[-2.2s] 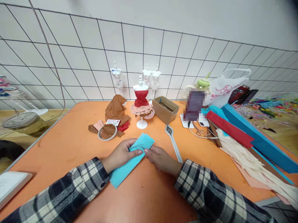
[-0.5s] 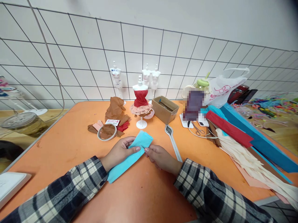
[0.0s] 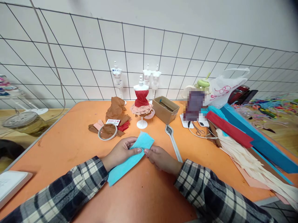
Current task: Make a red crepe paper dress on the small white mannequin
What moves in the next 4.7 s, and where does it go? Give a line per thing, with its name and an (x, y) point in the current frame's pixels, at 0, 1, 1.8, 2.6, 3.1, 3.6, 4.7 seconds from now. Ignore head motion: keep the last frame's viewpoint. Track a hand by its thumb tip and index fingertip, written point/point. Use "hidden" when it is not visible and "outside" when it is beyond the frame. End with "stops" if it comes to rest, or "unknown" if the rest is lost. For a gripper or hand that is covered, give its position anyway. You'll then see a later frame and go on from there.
left hand: (144, 151)/(145, 146) (145, 155)/(147, 152) (142, 155)/(145, 149) (140, 145)/(140, 141) (141, 146)/(141, 141) (142, 147)/(140, 142) (141, 149)/(141, 144)

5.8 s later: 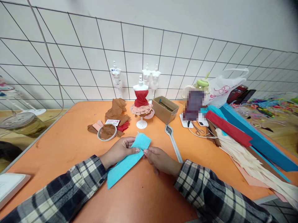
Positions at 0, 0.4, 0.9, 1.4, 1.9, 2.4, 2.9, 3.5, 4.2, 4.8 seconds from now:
long folded light blue crepe paper strip: (128, 162) (129, 163) (129, 161) (129, 162) (128, 161) (127, 160) (127, 163) (128, 165) (129, 168) (128, 170)
left hand: (142, 152)/(144, 147) (144, 154)/(144, 150) (139, 149)/(144, 145) (140, 149)/(142, 144) (138, 148)/(140, 140) (139, 148)/(141, 140) (141, 150)/(143, 143) (140, 149)/(142, 145) (142, 151)/(143, 145) (143, 152)/(144, 147)

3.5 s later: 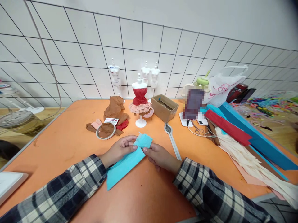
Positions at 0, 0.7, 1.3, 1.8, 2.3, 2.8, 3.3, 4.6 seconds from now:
long folded light blue crepe paper strip: (127, 164) (128, 166) (125, 169) (122, 171) (125, 168) (121, 161) (124, 152) (121, 147)
small light blue crepe paper piece: hidden hidden hidden (145, 143) (151, 138) (157, 125) stops
small black thread snips: hidden hidden hidden hidden hidden (157, 137) (139, 140) (132, 134)
left hand: (139, 148)/(141, 144) (141, 149)/(143, 143) (142, 150)/(144, 146) (141, 151)/(144, 145) (141, 147)/(143, 137) (132, 138)/(132, 129) (121, 132)/(119, 125) (112, 150)/(120, 142)
right hand: (142, 149)/(147, 154) (142, 149)/(143, 154) (141, 150)/(143, 156) (141, 150)/(147, 156) (147, 145)/(145, 144) (165, 138)/(160, 137) (133, 143)/(135, 144) (133, 136)/(129, 134)

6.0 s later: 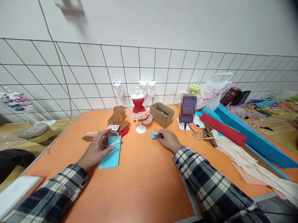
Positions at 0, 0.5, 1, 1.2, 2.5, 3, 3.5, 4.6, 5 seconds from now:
small light blue crepe paper piece: (154, 135) (146, 143) (141, 145) (141, 146) (140, 143) (133, 140) (135, 141) stops
small black thread snips: (160, 136) (156, 139) (156, 138) (151, 143) (158, 139) (160, 142) (149, 157) stops
left hand: (115, 146)/(111, 130) (117, 148)/(119, 140) (143, 147)/(142, 149) (139, 147)/(141, 147) (138, 141)/(140, 145) (133, 138)/(136, 138) (137, 140)/(137, 141) (139, 143)/(138, 146) (141, 144)/(138, 147)
right hand: (158, 138)/(158, 137) (149, 142)/(151, 145) (151, 136)/(151, 142) (146, 141)/(147, 148) (153, 144)/(155, 142) (158, 132)/(154, 139) (142, 147)/(144, 155) stops

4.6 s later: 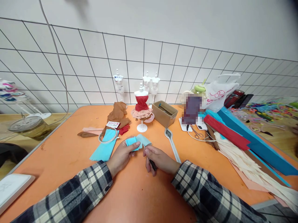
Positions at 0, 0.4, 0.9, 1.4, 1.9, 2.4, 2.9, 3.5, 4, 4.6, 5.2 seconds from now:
small light blue crepe paper piece: (138, 142) (138, 144) (138, 144) (136, 144) (135, 146) (133, 147) (134, 147) (135, 148) (136, 150) stops
small black thread snips: (150, 159) (151, 160) (151, 160) (145, 151) (150, 158) (148, 157) stops
left hand: (141, 143)/(140, 146) (143, 145)/(140, 147) (143, 145)/(140, 145) (141, 145)/(137, 138) (141, 147)/(141, 134) (139, 145)/(138, 140) (137, 146)/(138, 137) (140, 149)/(140, 145) (140, 150)/(140, 147) (143, 152)/(142, 151) (142, 149)/(144, 150)

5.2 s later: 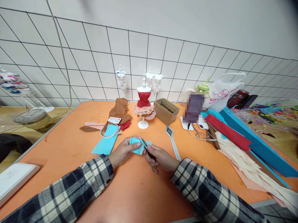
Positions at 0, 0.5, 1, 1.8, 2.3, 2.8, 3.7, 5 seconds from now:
small light blue crepe paper piece: (138, 146) (138, 143) (139, 141) (146, 142) (143, 144) (143, 142) (145, 144) (145, 146)
small black thread snips: (148, 152) (148, 151) (145, 142) (150, 141) (148, 142) (147, 145) (151, 150) (153, 152)
left hand: (143, 144)/(144, 145) (142, 141)/(143, 141) (142, 139)/(141, 131) (141, 141)/(142, 139) (143, 139)/(141, 141) (145, 145)/(143, 137) stops
right hand: (147, 145)/(145, 154) (147, 144)/(144, 152) (146, 144)/(142, 145) (148, 144)/(146, 142) (149, 142)/(149, 149) (149, 143)/(152, 153) (147, 147)/(147, 151) (149, 148)/(151, 151)

